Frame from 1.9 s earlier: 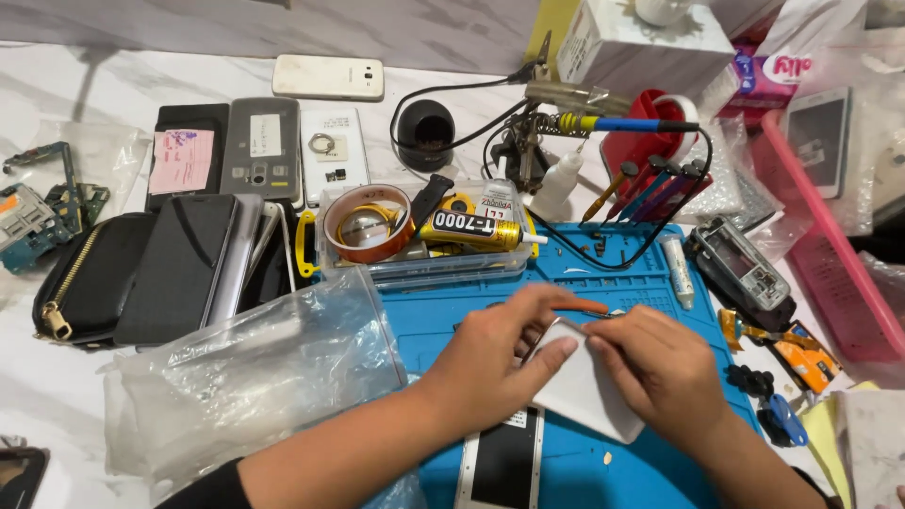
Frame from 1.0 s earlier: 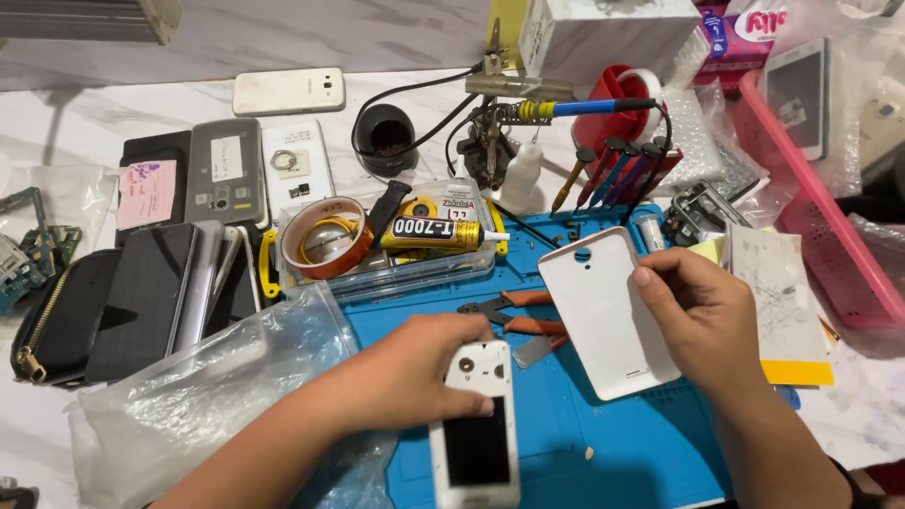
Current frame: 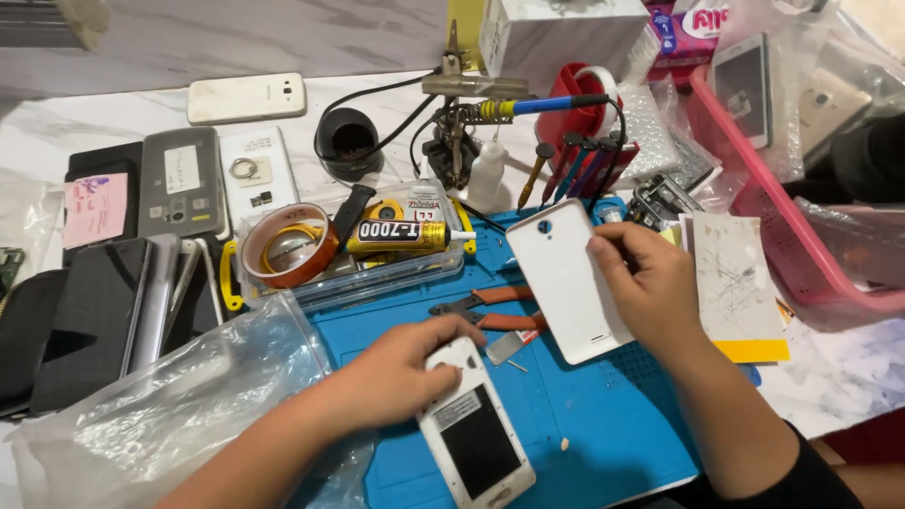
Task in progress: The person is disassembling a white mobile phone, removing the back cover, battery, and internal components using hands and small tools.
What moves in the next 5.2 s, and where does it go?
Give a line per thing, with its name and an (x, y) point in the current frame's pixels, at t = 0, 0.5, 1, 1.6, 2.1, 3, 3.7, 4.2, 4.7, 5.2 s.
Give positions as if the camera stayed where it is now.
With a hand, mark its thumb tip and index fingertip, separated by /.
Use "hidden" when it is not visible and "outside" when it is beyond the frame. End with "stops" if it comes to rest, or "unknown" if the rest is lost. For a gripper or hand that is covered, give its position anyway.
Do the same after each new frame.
phone back cover, white inside and rose-gold outside: (568, 281) (517, 354) (470, 331) (509, 361) (532, 380) (526, 379) (531, 378) (537, 384) (536, 375) (539, 367)
white phone body with black screen: (474, 427) (498, 455) (498, 455) (498, 455) (498, 455) (498, 455) (498, 455) (498, 455) (498, 455) (484, 444)
left hand: (447, 375)/(484, 351) (481, 333)/(469, 287) (408, 309)/(414, 255) (458, 341)/(468, 289) (500, 375)/(493, 317) (511, 377)/(497, 328) (516, 378)/(502, 331) (521, 389)/(511, 329) (480, 367)/(474, 305) (412, 438)/(461, 378)
right hand: (597, 244)/(590, 237) (535, 315)/(524, 308) (537, 359)/(519, 346) (543, 330)/(543, 319) (520, 336)/(524, 326) (525, 337)/(519, 330) (526, 332)/(533, 338) (537, 343)/(532, 338) (538, 324)/(534, 322) (545, 316)/(544, 320)

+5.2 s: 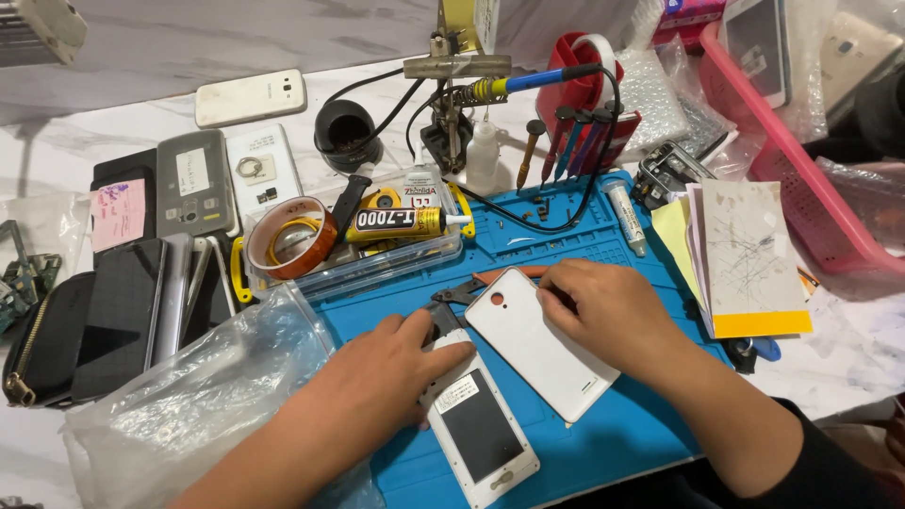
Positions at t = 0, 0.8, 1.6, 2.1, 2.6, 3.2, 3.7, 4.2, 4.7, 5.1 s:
phone back cover, white inside and rose-gold outside: (542, 345) (550, 347) (566, 350) (553, 339) (570, 297) (541, 333) (533, 347) (529, 361) (532, 362) (533, 372)
white phone body with black screen: (477, 420) (545, 410) (527, 382) (501, 400) (478, 424) (491, 430) stops
left hand: (416, 417)/(462, 359) (478, 373)/(476, 358) (474, 344)/(472, 311) (477, 364)/(483, 306) (459, 389)/(482, 373) (425, 336)/(448, 267) (459, 337)/(486, 289) (467, 355)/(478, 287) (486, 360)/(490, 295) (492, 373)/(499, 301)
right hand: (546, 294)/(546, 298) (541, 295)/(545, 307) (526, 313)/(526, 324) (545, 313)/(540, 302) (569, 255)/(572, 251) (545, 280)/(542, 286) (518, 296)/(500, 297) (519, 317)/(510, 308) (509, 320)/(515, 309) (509, 326)/(512, 316)

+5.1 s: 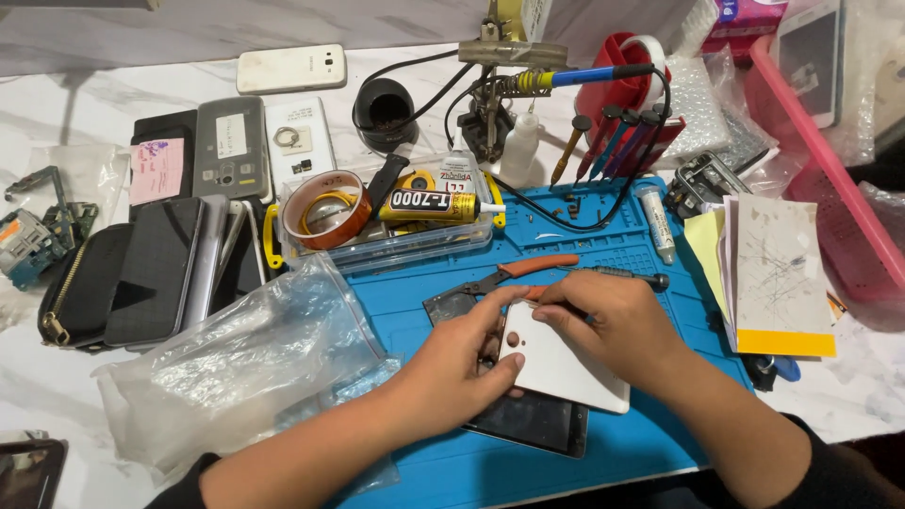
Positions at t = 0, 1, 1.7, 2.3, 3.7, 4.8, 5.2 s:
phone back cover, white inside and rose-gold outside: (560, 361) (552, 332) (544, 361) (541, 375) (528, 378) (557, 347) (620, 300)
white phone body with black screen: (523, 420) (523, 420) (523, 420) (523, 420) (523, 420) (523, 420) (538, 409)
left hand: (521, 357)/(533, 288) (517, 358)/(533, 290) (496, 333)/(504, 307) (506, 334)/(504, 328) (511, 331)/(518, 334) (493, 344)/(517, 278) (488, 452)/(533, 376)
right hand: (539, 314)/(542, 305) (555, 298)/(558, 299) (528, 328)/(533, 308) (525, 335)/(530, 328) (521, 332)/(529, 332) (577, 292)/(572, 291) (613, 264)/(623, 239)

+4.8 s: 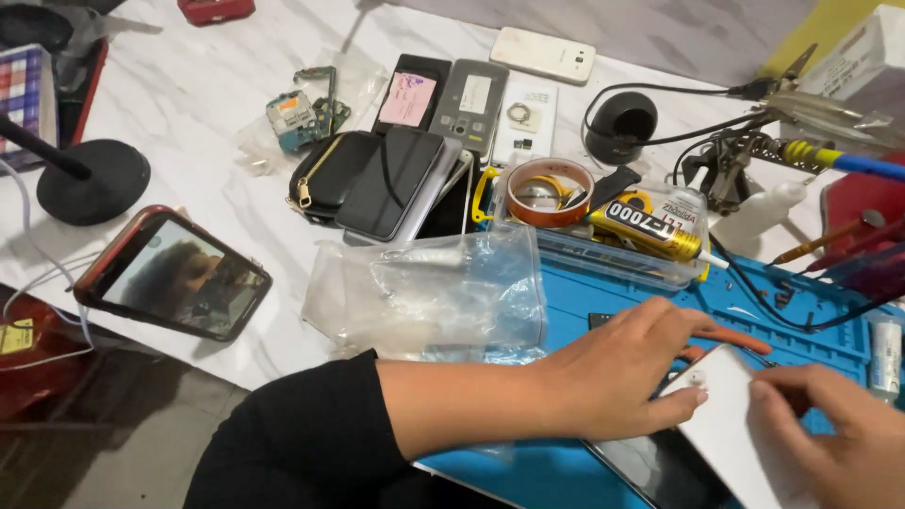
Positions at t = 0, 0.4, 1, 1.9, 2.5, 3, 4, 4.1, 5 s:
phone back cover, white inside and rose-gold outside: (735, 431) (780, 416) (741, 422) (771, 387) (756, 358) (768, 396) (796, 437) (799, 439) (785, 432)
white phone body with black screen: (658, 471) (674, 480) (697, 483) (707, 459) (783, 436) (780, 451) (724, 435) (730, 436) (724, 419)
left hand: (689, 395)/(756, 345) (595, 488)/(679, 443) (649, 428)/(670, 437) (697, 404)/(692, 404) (717, 477)/(737, 408) (686, 394)/(725, 394) (695, 365)/(688, 360) (694, 363)/(696, 358) (718, 434)/(720, 376)
right hand: (765, 386)/(755, 382) (794, 375)/(816, 355) (764, 384)/(767, 365) (808, 364)/(806, 363) (804, 359)/(795, 357) (809, 365)/(797, 359) (780, 375)/(765, 387) (777, 376)/(762, 386) (761, 361)/(750, 376)

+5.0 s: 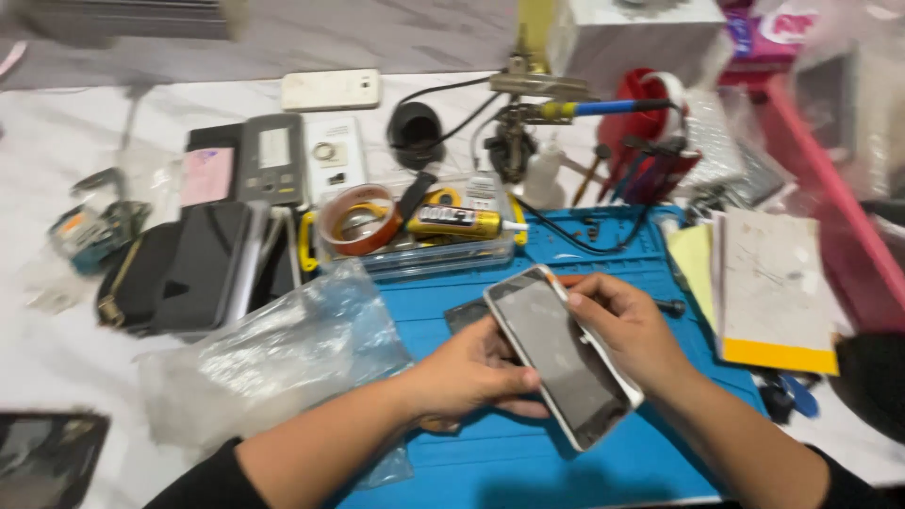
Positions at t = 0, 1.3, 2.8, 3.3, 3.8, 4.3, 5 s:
phone back cover, white inside and rose-gold outside: (600, 348) (583, 328) (571, 357) (572, 349) (575, 348) (576, 349) (583, 347)
white phone body with black screen: (557, 358) (563, 339) (552, 363) (548, 363) (549, 362) (550, 364) (557, 360)
left hand: (541, 377)/(547, 322) (531, 421)/(559, 333) (561, 426)/(553, 439) (567, 423)/(554, 428) (561, 430)/(569, 426) (564, 432)/(575, 431) (554, 410)/(516, 299)
right hand: (569, 296)/(568, 311) (584, 286)/(581, 301) (552, 312)/(548, 328) (552, 310)/(550, 326) (557, 306)/(559, 320) (563, 304)/(562, 321) (567, 301)/(561, 314)

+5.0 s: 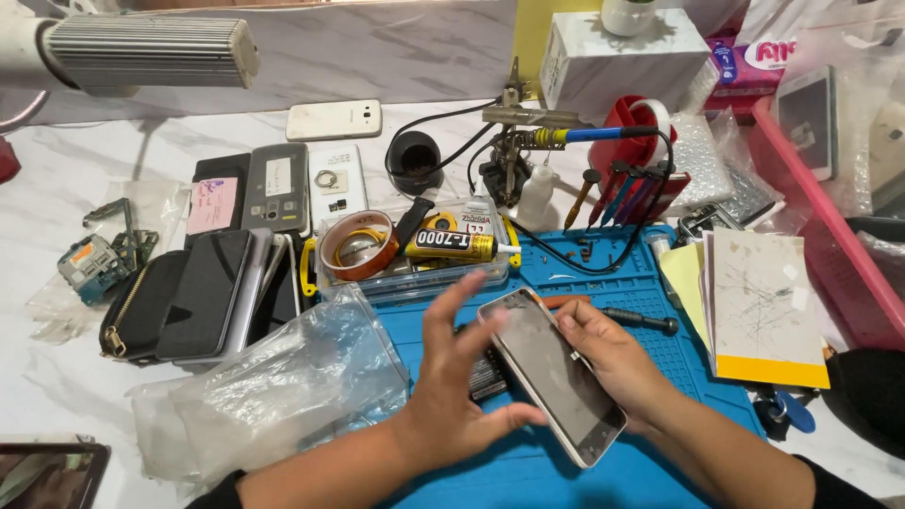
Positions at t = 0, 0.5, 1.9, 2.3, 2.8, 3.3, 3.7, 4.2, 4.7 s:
phone back cover, white inside and rose-gold outside: (577, 362) (546, 410) (538, 294) (532, 312) (545, 339) (525, 348) (537, 388) (569, 418) (545, 357)
white phone body with black screen: (552, 376) (552, 393) (517, 315) (511, 326) (524, 346) (517, 358) (534, 397) (567, 439) (545, 366)
left hand: (544, 424)/(504, 317) (506, 374)/(514, 311) (445, 304)/(469, 283) (440, 301)/(459, 289) (454, 311)/(475, 295) (473, 337)/(498, 334) (497, 370)/(533, 372) (538, 425)/(555, 401) (500, 354)/(497, 336)
right hand: (559, 317)/(554, 330) (544, 329)/(554, 348) (575, 355)/(587, 373) (559, 379)/(574, 387) (526, 407)/(546, 409) (555, 397)/(584, 404) (563, 420)/(602, 416) (562, 455)/(597, 431) (607, 379)/(612, 349)

